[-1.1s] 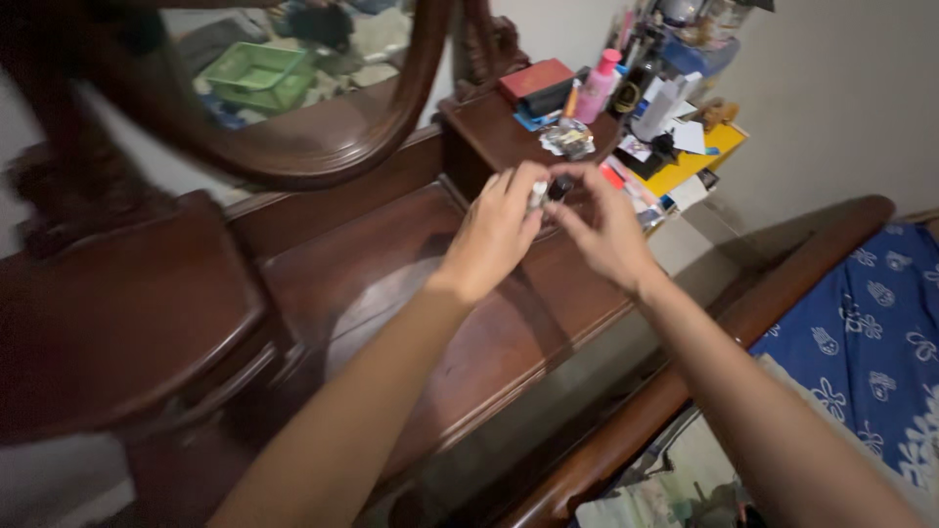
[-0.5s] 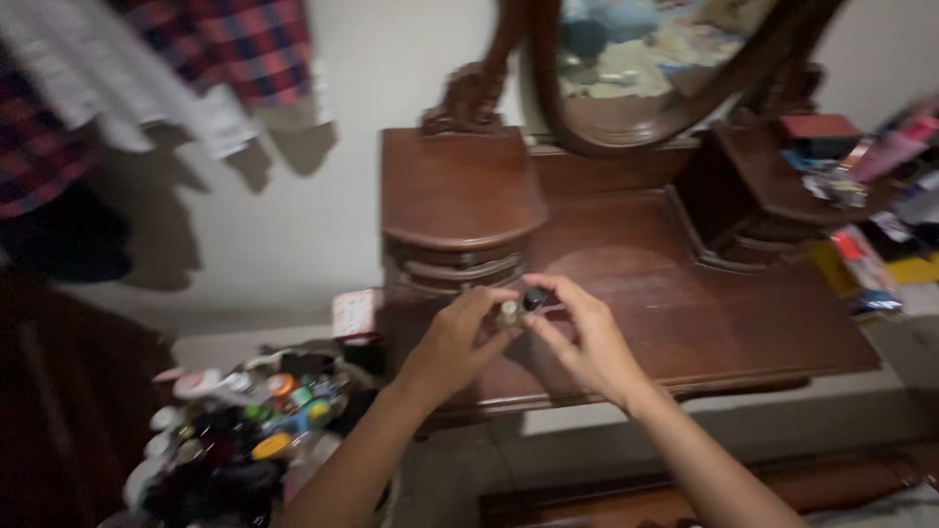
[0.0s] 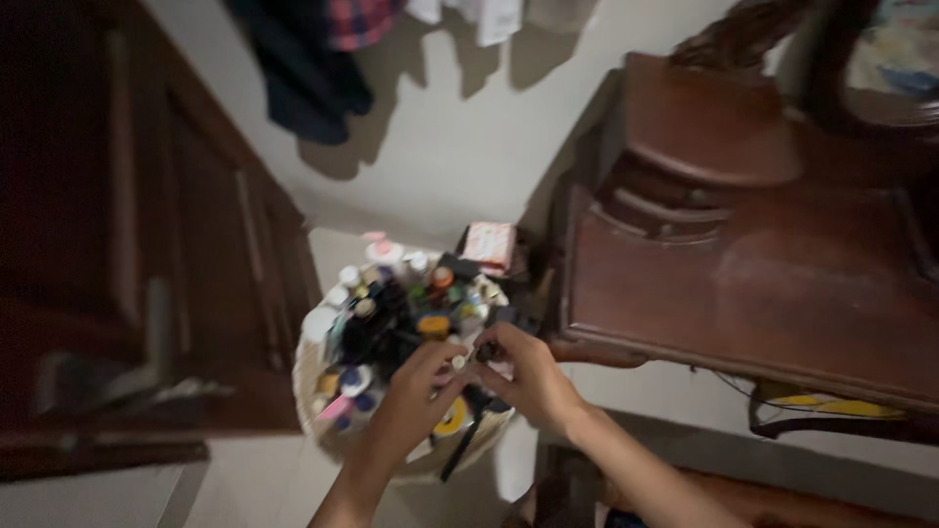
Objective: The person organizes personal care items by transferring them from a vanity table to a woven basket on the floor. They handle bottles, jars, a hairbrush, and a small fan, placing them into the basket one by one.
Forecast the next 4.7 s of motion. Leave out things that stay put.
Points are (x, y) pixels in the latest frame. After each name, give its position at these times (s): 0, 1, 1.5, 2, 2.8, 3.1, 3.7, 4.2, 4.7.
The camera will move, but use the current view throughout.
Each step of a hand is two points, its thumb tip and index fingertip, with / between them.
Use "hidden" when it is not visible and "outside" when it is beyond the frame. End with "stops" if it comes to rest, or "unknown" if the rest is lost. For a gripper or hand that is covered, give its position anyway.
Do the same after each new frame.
small white-capped bottle: (456, 364) (338, 467) (343, 442) (344, 439) hidden hidden hidden hidden hidden
left hand: (464, 380)/(464, 351) (347, 462)/(339, 449) (347, 444)/(345, 430) (342, 452)/(339, 427) (444, 370)/(444, 352) (641, 274)/(646, 254) outside outside outside
right hand: (477, 372)/(481, 348) (372, 490)/(360, 466) (359, 457)/(360, 444) (368, 476)/(362, 446) (500, 379)/(505, 361) (700, 285)/(712, 272) outside outside outside

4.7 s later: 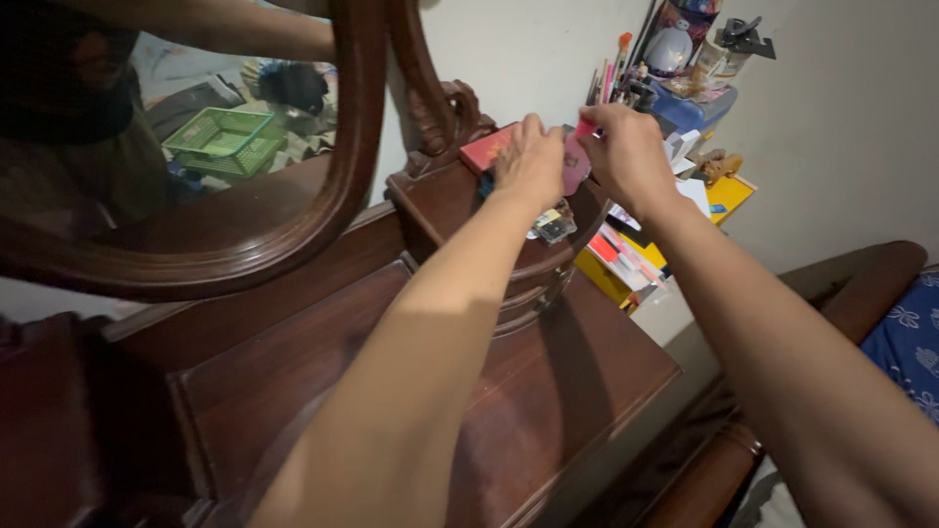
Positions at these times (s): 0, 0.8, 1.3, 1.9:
pink bottle: (575, 160) (593, 156) outside hidden
slim orange and silver cosmetic tube: (544, 153) (543, 148) (269, 361) outside
left hand: (551, 169)/(556, 138) (545, 155)/(543, 138) (294, 354)/(279, 333) outside
right hand: (583, 139)/(585, 113) (592, 132)/(603, 111) (366, 325)/(361, 270) outside

